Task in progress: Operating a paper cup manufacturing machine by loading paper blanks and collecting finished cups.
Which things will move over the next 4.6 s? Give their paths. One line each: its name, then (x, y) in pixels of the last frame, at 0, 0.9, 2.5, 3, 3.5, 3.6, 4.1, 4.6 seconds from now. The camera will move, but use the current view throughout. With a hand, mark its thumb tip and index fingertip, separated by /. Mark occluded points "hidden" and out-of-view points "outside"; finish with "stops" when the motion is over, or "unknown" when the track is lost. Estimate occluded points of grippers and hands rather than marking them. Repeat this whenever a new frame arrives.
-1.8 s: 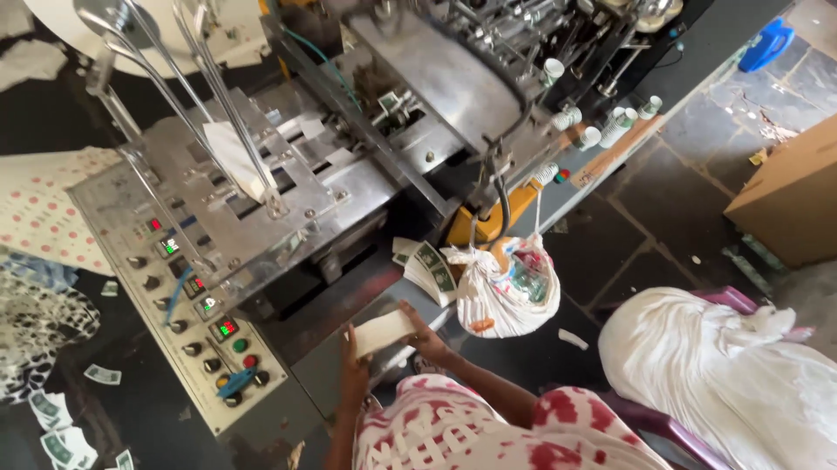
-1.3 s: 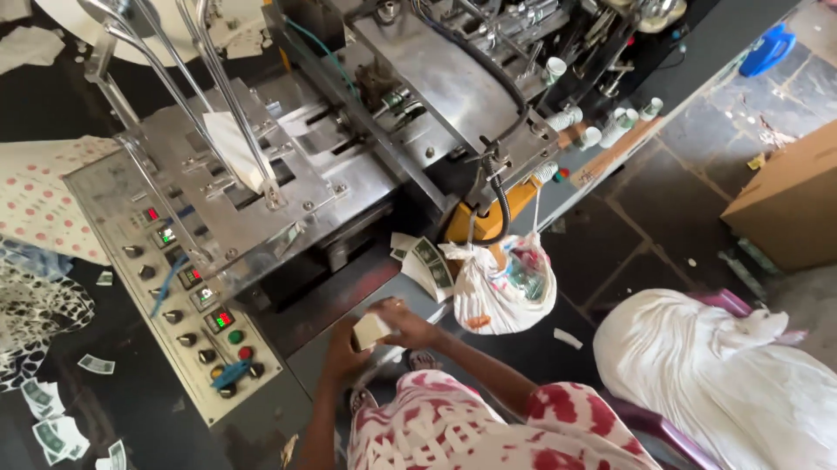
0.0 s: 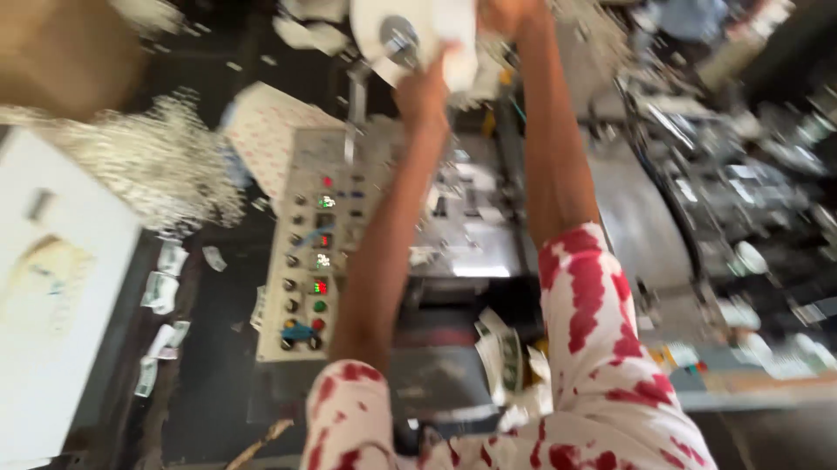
stack of nested green-and-white paper cups: hidden hidden outside outside outside outside (829, 340) (615, 325)
left hand: (453, 45)/(443, 67) (413, 160)/(413, 160) (605, 297)/(599, 289) (661, 315)/(648, 291) outside outside (765, 346)/(738, 311) (628, 334)/(629, 312)

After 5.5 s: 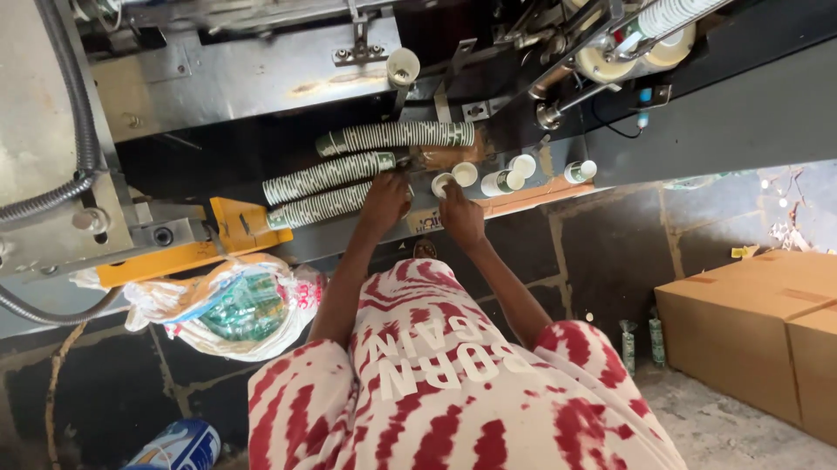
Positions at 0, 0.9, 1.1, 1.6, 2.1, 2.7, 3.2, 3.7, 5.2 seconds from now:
clear plastic sleeve with green print: hidden hidden hidden hidden hidden (346, 259) (419, 239) (461, 201) (388, 262)
left hand: (407, 205)/(406, 173) (382, 211)/(374, 182) (353, 230)/(349, 215) (271, 300)/(259, 303) (274, 292)/(272, 291) (326, 288)/(318, 289) (302, 265)/(309, 259) (421, 215)/(416, 218) (338, 271)/(349, 265)
right hand: (442, 200)/(445, 190) (446, 205)/(446, 197) (446, 203)/(447, 196) (403, 232)/(403, 227) (352, 271)/(345, 249) (369, 247)/(369, 238) (509, 239)/(510, 238) (435, 236)/(448, 237) (379, 238)/(382, 235)

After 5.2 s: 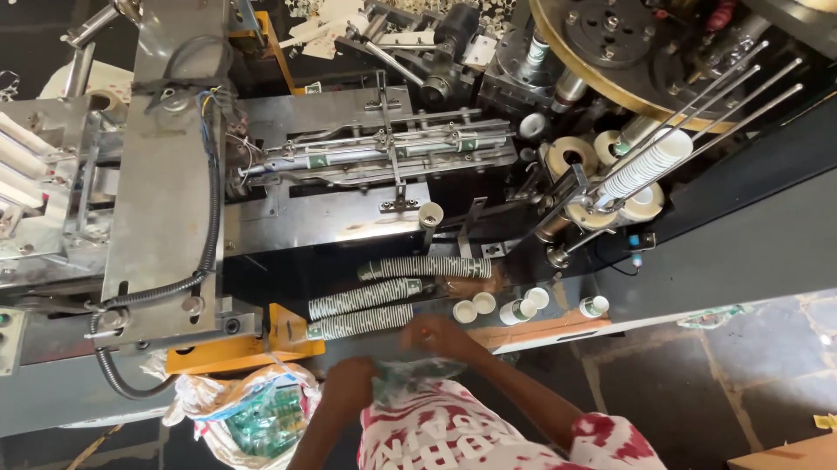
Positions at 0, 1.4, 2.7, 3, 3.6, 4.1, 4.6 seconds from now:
stack of nested green-and-white paper cups: (361, 321) (401, 380) (400, 343) hidden hidden hidden hidden
clear plastic sleeve with green print: (412, 375) (363, 333) (400, 336) (403, 325) (406, 347) (418, 357) (412, 358)
left hand: (366, 380)/(376, 375) (375, 373)/(380, 340) (390, 378)/(370, 324) (395, 356)/(385, 342) (388, 350)/(390, 355) (403, 375)/(405, 367) (403, 347)/(399, 347)
right hand: (406, 347)/(408, 345) (384, 356)/(375, 336) (401, 346)/(403, 346) (436, 339)/(429, 326) (411, 332)/(399, 322) (409, 326)/(403, 325) (402, 339)/(401, 345)

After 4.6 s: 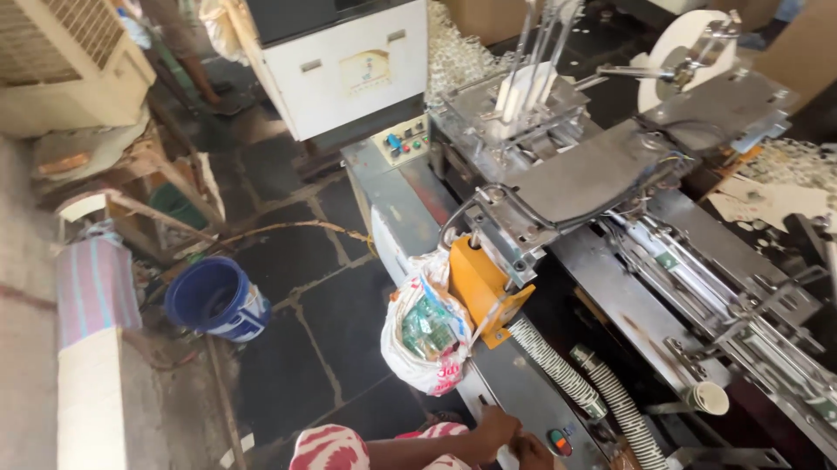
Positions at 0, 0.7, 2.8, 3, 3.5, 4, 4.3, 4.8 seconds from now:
clear plastic sleeve with green print: (510, 450) (518, 418) hidden hidden hidden hidden hidden hidden
left hand: (522, 437)/(519, 432) (509, 415)/(512, 414) outside outside outside unknown
right hand: (517, 430)/(510, 431) (525, 416)/(520, 403) outside outside outside unknown

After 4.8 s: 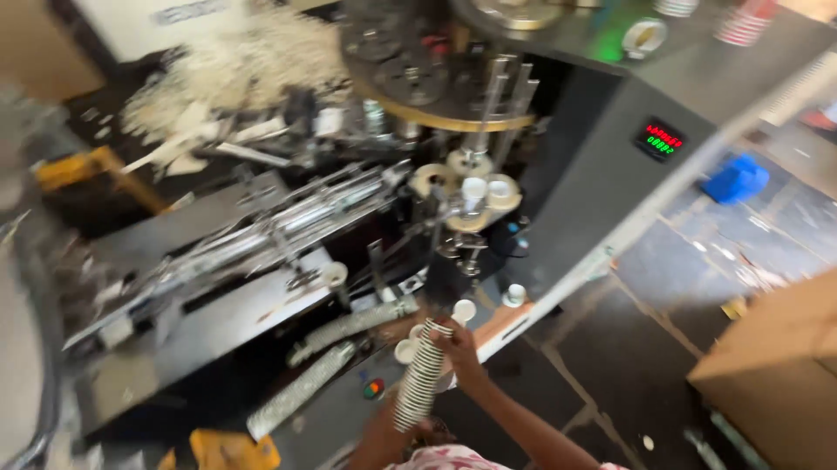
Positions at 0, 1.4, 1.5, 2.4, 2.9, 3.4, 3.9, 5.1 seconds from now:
stack of nested green-and-white paper cups: (422, 375) (283, 406) (283, 405) (290, 396) (271, 390) (230, 454) stops
single paper cup: (407, 351) (376, 340) (382, 341) (344, 364) (369, 336) (330, 395) stops
left hand: (412, 422)/(407, 396) (344, 389)/(340, 373) (343, 389)/(341, 369) (351, 384)/(348, 357) (345, 384)/(336, 371) outside outside outside
right hand: (430, 337)/(428, 336) (396, 358)/(393, 345) (400, 355)/(396, 345) (360, 367)/(361, 373) (394, 362)/(391, 349) (349, 428)/(350, 426) (309, 466)/(307, 466) outside

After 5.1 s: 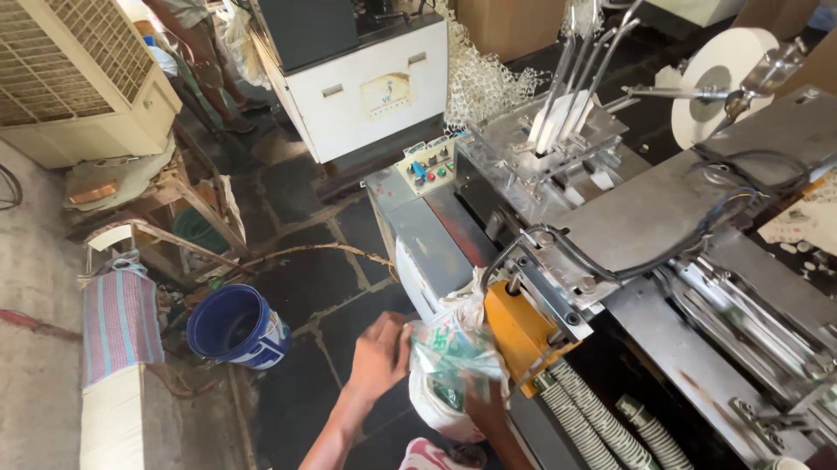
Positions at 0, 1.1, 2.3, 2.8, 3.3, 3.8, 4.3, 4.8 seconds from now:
stack of nested green-and-white paper cups: (575, 424) (575, 424) (575, 424) (575, 424) (575, 424) (575, 433) (553, 451) (554, 467)
clear plastic sleeve with green print: (454, 350) (501, 416) outside outside outside hidden hidden hidden
left hand: (407, 333)/(405, 332) (457, 393)/(460, 386) (542, 465)/(555, 466) outside outside (529, 400)/(533, 390) (530, 411)/(537, 401) (535, 405)/(545, 394)
right hand: (464, 388)/(467, 376) (571, 422)/(563, 424) outside/(580, 465) unknown

